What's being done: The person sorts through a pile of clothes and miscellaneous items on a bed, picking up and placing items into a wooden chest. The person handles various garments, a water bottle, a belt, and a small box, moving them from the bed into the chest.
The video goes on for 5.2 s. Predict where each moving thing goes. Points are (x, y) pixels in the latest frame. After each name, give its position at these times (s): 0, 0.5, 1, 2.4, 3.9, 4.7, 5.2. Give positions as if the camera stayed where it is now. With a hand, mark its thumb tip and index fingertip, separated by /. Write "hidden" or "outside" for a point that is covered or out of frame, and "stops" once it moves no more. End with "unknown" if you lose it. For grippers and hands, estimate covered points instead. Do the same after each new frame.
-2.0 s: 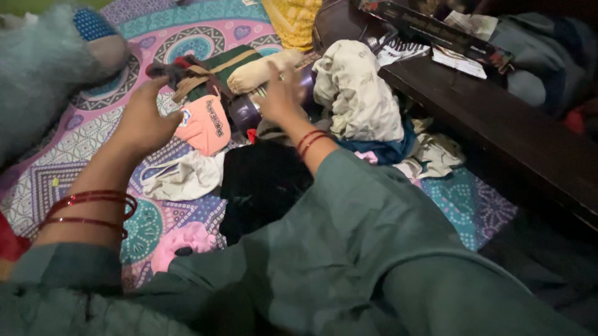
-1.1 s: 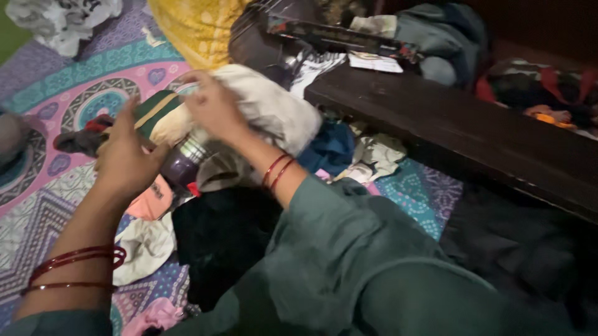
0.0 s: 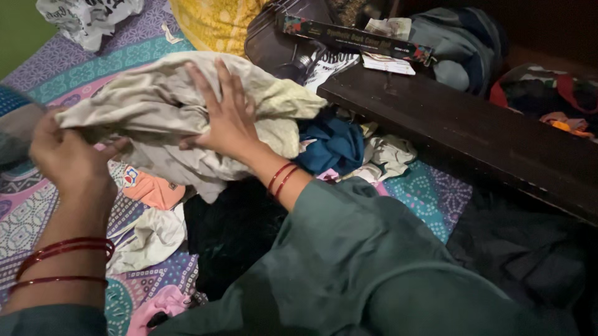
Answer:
purple Cool Water bottle: (292, 73) (292, 73) (253, 116) (265, 107) (257, 120) (200, 46) outside
cream patterned cloth: (187, 119) (162, 103) (157, 136) (150, 144) (150, 144) (150, 144) hidden
teal blue garment: (331, 144) (331, 144) (331, 144) (178, 129) (247, 163) stops
left hand: (71, 129)/(73, 109) (155, 146)/(108, 102) (150, 157)/(120, 117) (108, 141)/(102, 128) (222, 180)/(210, 150) (141, 147)/(84, 65) (213, 84)/outside
right hand: (185, 149)/(194, 69) (147, 146)/(145, 133) (278, 112)/(290, 77) (261, 141)/(261, 137) (273, 108)/(287, 117) outside outside

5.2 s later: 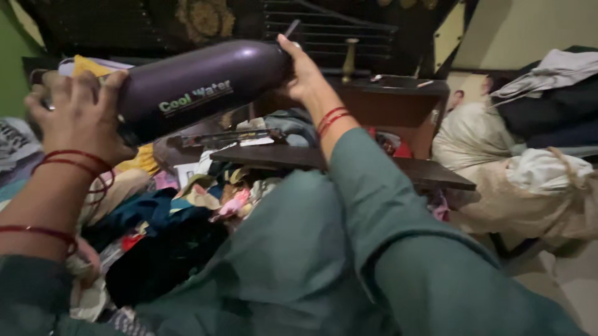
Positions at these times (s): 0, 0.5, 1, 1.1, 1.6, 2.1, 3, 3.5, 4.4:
purple Cool Water bottle: (192, 89) (286, 66) (318, 85) (317, 99) (333, 144) (338, 141) (325, 126) (336, 121) (334, 126)
left hand: (124, 152)/(116, 81) (235, 103)/(251, 41) (273, 108)/(293, 60) (274, 121)/(296, 76) (305, 154)/(318, 120) (306, 149)/(319, 121) (299, 133)/(312, 120) (315, 141)/(312, 116) (317, 145)/(316, 129)
right hand: (280, 39)/(273, 50) (386, 54)/(380, 69) (394, 79)/(387, 82) (391, 92)/(383, 100) (393, 130)/(389, 141) (393, 129)/(387, 135) (345, 141)/(337, 113) (353, 140)/(351, 114) (344, 138)/(340, 119)

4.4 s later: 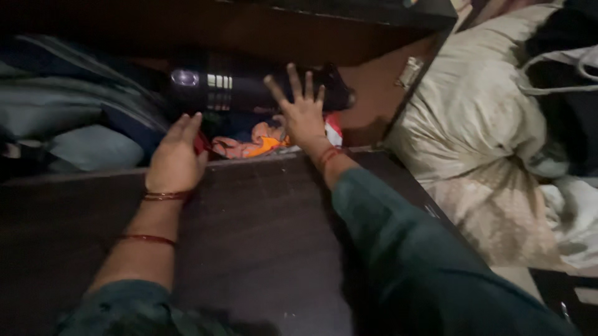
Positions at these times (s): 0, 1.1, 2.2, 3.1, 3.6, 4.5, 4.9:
purple Cool Water bottle: (254, 89) (300, 107) stops
right hand: (277, 115)/(266, 74) (47, 236)/outside unknown

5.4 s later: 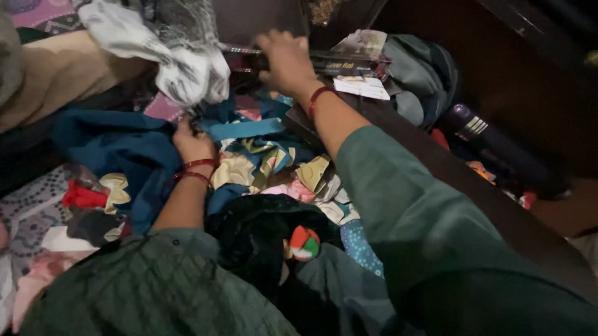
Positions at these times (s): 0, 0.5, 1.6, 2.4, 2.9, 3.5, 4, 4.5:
long black book cover roll box: (304, 63) (305, 74) (516, 167) (490, 176) (508, 154) (506, 164) (491, 166) (511, 178)
left hand: (201, 132)/(197, 116) (194, 136)/(183, 119) (432, 148)/(443, 123) (434, 144)/(466, 116) (454, 145)/(475, 123) (466, 151)/(478, 135) (466, 153)/(477, 136) (436, 150)/(444, 128)
right hand: (267, 79)/(259, 49) (264, 77)/(249, 43) (544, 181)/(558, 158) (486, 188)/(501, 169) (507, 169)/(524, 151) (498, 178)/(517, 156) (503, 177)/(502, 167) (479, 169)/(476, 164)

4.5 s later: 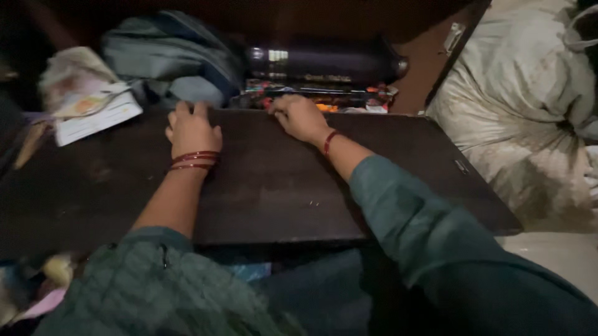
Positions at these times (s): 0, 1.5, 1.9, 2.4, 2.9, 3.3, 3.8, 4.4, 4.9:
left hand: (220, 128)/(208, 103) outside outside outside outside outside outside outside outside
right hand: (280, 115)/(276, 111) outside outside (13, 323)/(2, 289) (67, 282)/(78, 271) (40, 297)/(59, 278) outside outside outside

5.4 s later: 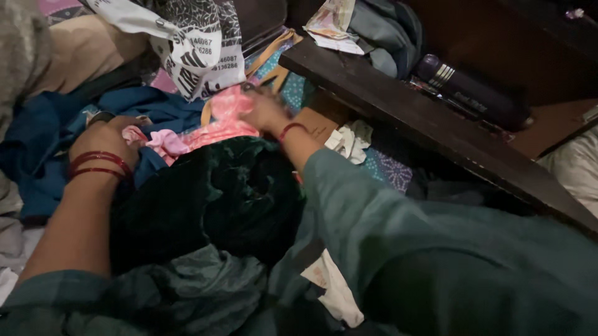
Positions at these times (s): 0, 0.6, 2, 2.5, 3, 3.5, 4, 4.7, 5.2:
teal blue garment: (65, 135) (46, 162) outside outside outside hidden hidden hidden hidden
dark green velvet garment: (213, 198) (213, 198) (190, 179) (184, 197) (197, 161) (198, 141) (185, 145) (185, 145) hidden
pink patterned cloth: (222, 117) (182, 101) (128, 91) (128, 91) (128, 91) hidden hidden hidden hidden
small red cloth with string: hidden hidden (141, 37) (133, 46) (60, 48) (67, 46) (34, 13) outside outside
left hand: (141, 140)/(140, 123) (160, 137)/(141, 104) (174, 113)/(115, 25) (113, 74)/(64, 1) (78, 62)/(4, 27) (77, 62)/outside (55, 27)/outside outside (522, 21)/outside
right hand: (240, 119)/(246, 90) (189, 94)/(198, 66) (159, 86)/(154, 28) (143, 81)/outside (247, 159)/(251, 105) (226, 95)/(229, 51) (159, 78)/(165, 27) (429, 44)/outside (596, 96)/outside

